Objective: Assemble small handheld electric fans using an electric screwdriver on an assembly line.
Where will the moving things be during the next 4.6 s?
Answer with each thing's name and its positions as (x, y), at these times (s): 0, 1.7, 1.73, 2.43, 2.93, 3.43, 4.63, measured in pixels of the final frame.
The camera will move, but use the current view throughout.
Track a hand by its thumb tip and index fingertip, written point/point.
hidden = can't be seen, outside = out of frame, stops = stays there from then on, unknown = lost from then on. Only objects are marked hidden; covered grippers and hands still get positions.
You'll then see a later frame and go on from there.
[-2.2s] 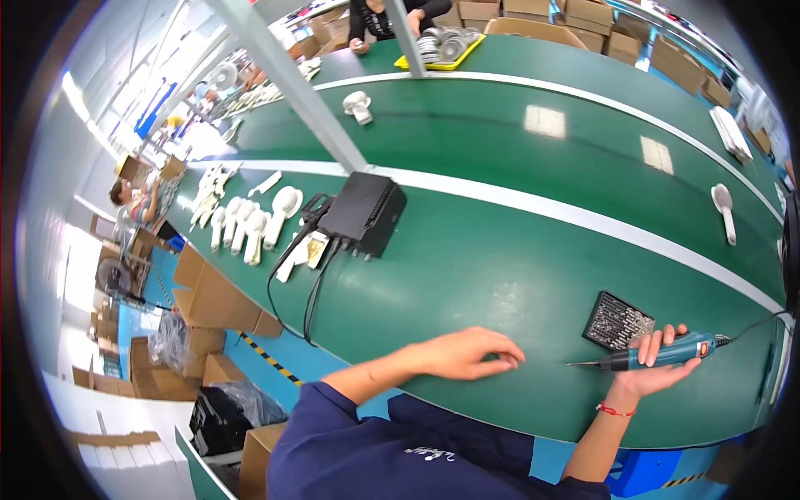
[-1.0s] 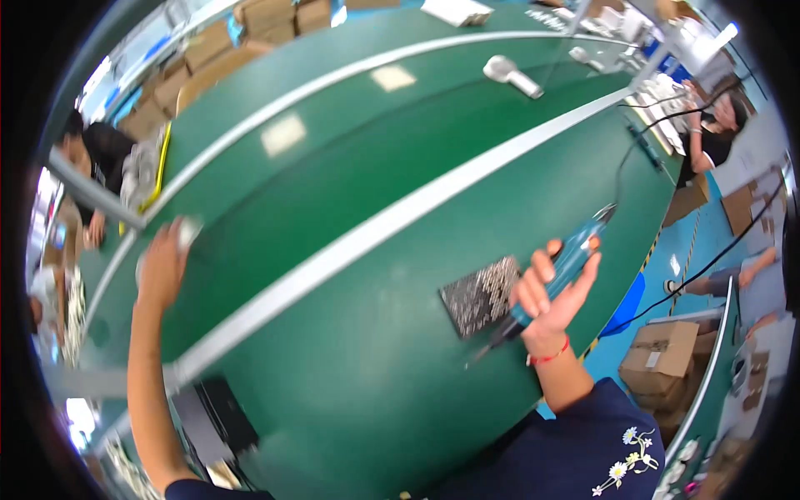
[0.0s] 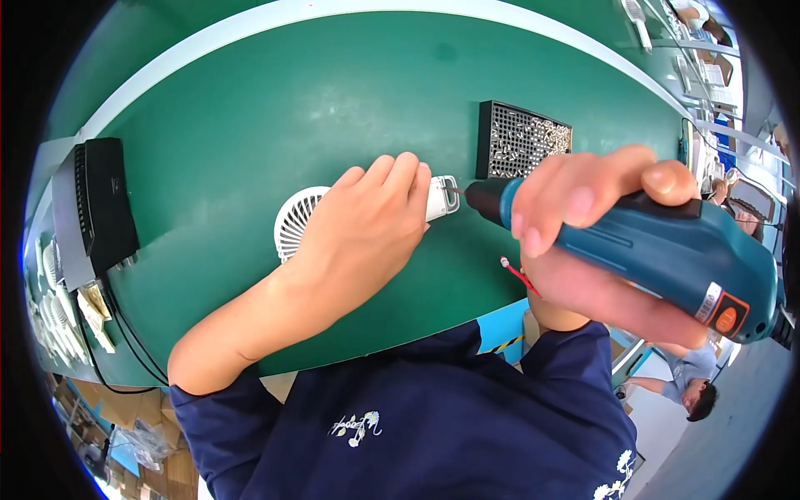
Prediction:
teal electric screwdriver: (638, 244) (668, 238) (665, 239) (689, 281) (669, 288) (670, 288) (669, 304)
white handheld fan: (356, 215) (378, 218) (379, 222) (404, 243) (383, 238) (407, 251) (389, 241)
left hand: (404, 226)/(415, 172) (409, 228)/(416, 175) (422, 235)/(436, 181) (425, 290)/(431, 277) (441, 251)/(439, 236) (456, 256)/(466, 232) (424, 239)/(444, 211)
right hand: (673, 370)/(673, 177) (715, 310)/(730, 213) (721, 308)/(732, 217) (699, 331)/(630, 274) (696, 362)/(695, 248) (708, 353)/(730, 267) (671, 369)/(642, 207)

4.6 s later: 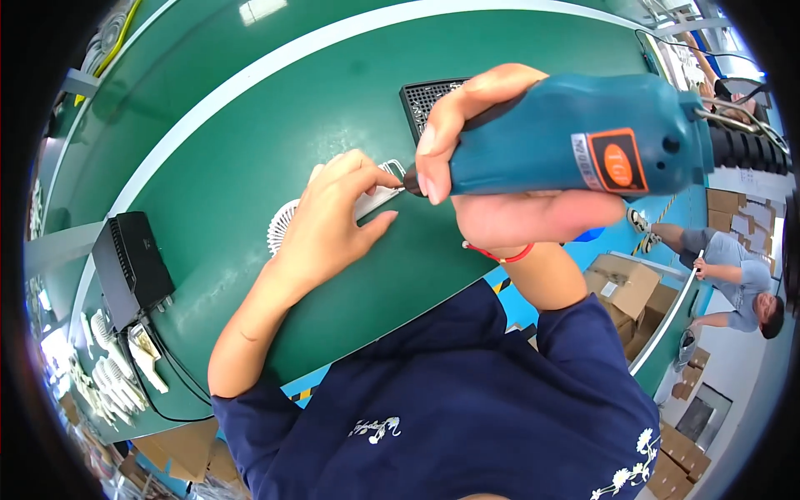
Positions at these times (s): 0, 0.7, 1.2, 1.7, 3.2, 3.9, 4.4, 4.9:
teal electric screwdriver: (562, 140) (511, 136) (555, 133) (535, 160) (572, 148) (568, 169) (557, 163) (569, 186)
white handheld fan: (331, 210) (334, 212) (330, 194) (222, 11) outside stops
left hand: (391, 215)/(396, 185) (378, 208)/(389, 168) (359, 207)/(376, 166) (228, 28)/(249, 12) unknown
right hand: (636, 224)/(464, 74) (577, 218)/(410, 101) (612, 127)/(555, 101) (568, 147)/(524, 135) (595, 141)/(564, 133) (602, 145)/(573, 133) (593, 142)/(559, 132) (598, 173)/(564, 157)

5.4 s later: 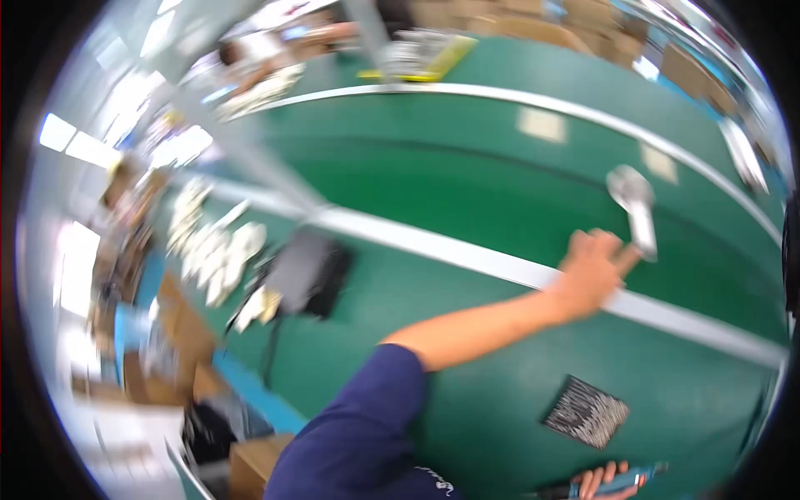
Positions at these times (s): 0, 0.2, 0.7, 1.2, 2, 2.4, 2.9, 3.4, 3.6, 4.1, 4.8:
teal electric screwdriver: (610, 484) (614, 478) (625, 461) (649, 446) (640, 457) (642, 448) (642, 451) (642, 454) (645, 456) (663, 450) (641, 452)
white handheld fan: hidden hidden hidden (167, 217) (167, 217) (167, 217) (167, 217) (167, 217) (167, 217) (305, 133) (347, 139)
left hand: (617, 280)/(633, 254) (608, 304)/(620, 275) (481, 306)/(486, 303) (491, 322)/(494, 321) (492, 328)/(497, 329) (489, 327)/(492, 326) (496, 332)/(500, 332) (492, 331)/(497, 331) (493, 332)/(499, 329) (345, 128)/(333, 121) (392, 133)/(372, 119)
right hand: (636, 486)/(620, 463) (646, 475)/(628, 454) (659, 463)/(643, 445) (678, 439)/(658, 431) (674, 450)/(658, 436) (672, 436)/(663, 423) (670, 450)/(653, 440) (673, 442)/(657, 445) (669, 450)/(653, 453) stops

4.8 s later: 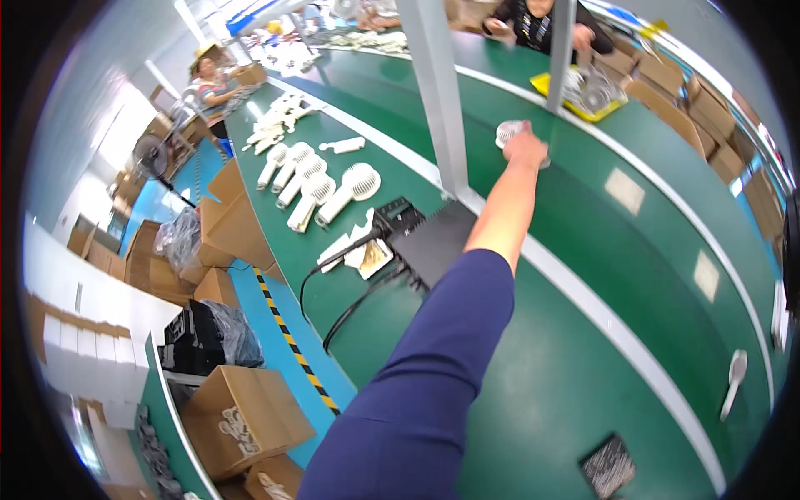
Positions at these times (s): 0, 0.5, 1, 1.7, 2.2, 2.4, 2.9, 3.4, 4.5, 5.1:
teal electric screwdriver: outside outside outside outside outside (644, 488) (648, 470) (646, 486) (647, 499) outside
white handheld fan: (519, 140) (599, 382) (547, 392) (510, 412) (509, 409) (514, 409) (521, 411) (529, 412) (531, 414) (524, 411)
left hand: (534, 147)/(517, 124) (582, 348)/(579, 330) (537, 415)/(546, 397) (545, 442)/(574, 425) (562, 458)/(575, 455) (558, 454)/(566, 452) (561, 443)/(579, 433) (564, 443)/(577, 432) (570, 440)/(593, 431) (568, 451)/(574, 445)
right hand: outside outside/(631, 499) unknown

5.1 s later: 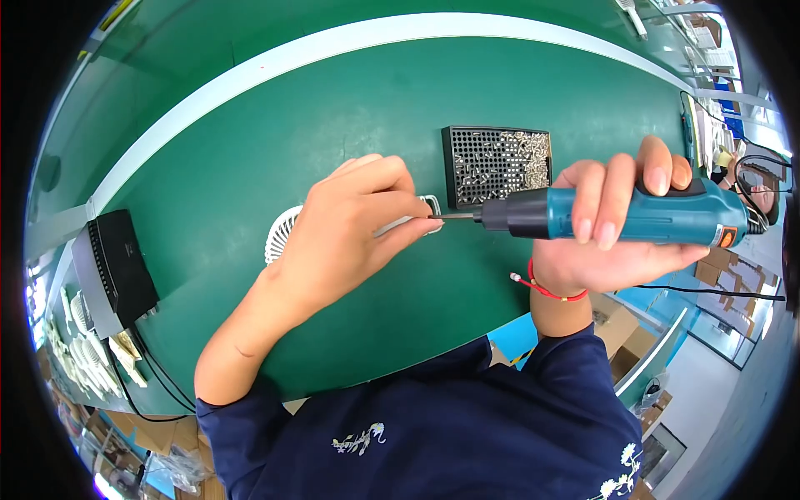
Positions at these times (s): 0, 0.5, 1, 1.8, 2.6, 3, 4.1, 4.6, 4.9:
teal electric screwdriver: (625, 214) (617, 197) (623, 290) (599, 314) (590, 319) (653, 200) (583, 148) (584, 144) (586, 138)
white handheld fan: (344, 227) (350, 226) (349, 253) (330, 263) (330, 268) (335, 272) outside stops
left hand: (423, 227)/(417, 216) (429, 236)/(424, 222) (417, 247)/(424, 232) (416, 238)/(424, 231) (416, 235)/(427, 221) (414, 241)/(427, 209) (263, 68)/(262, 44) (280, 72)/(278, 57) (286, 72)/(281, 58)
right hand: (713, 250)/(683, 180) (703, 212)/(670, 158) (673, 372)/(630, 249) (627, 399)/(556, 253) (630, 368)/(542, 256) (720, 240)/(692, 171) (610, 138)/(600, 127) (614, 136)/(602, 117) (615, 125)/(600, 103)

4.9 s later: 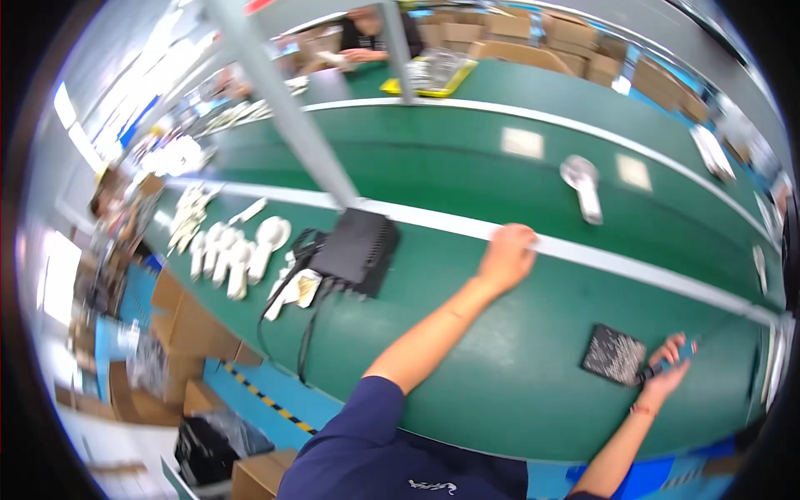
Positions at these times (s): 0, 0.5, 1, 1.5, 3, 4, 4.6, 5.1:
teal electric screwdriver: (669, 360) (672, 351) (673, 342) (675, 342) (675, 354) stops

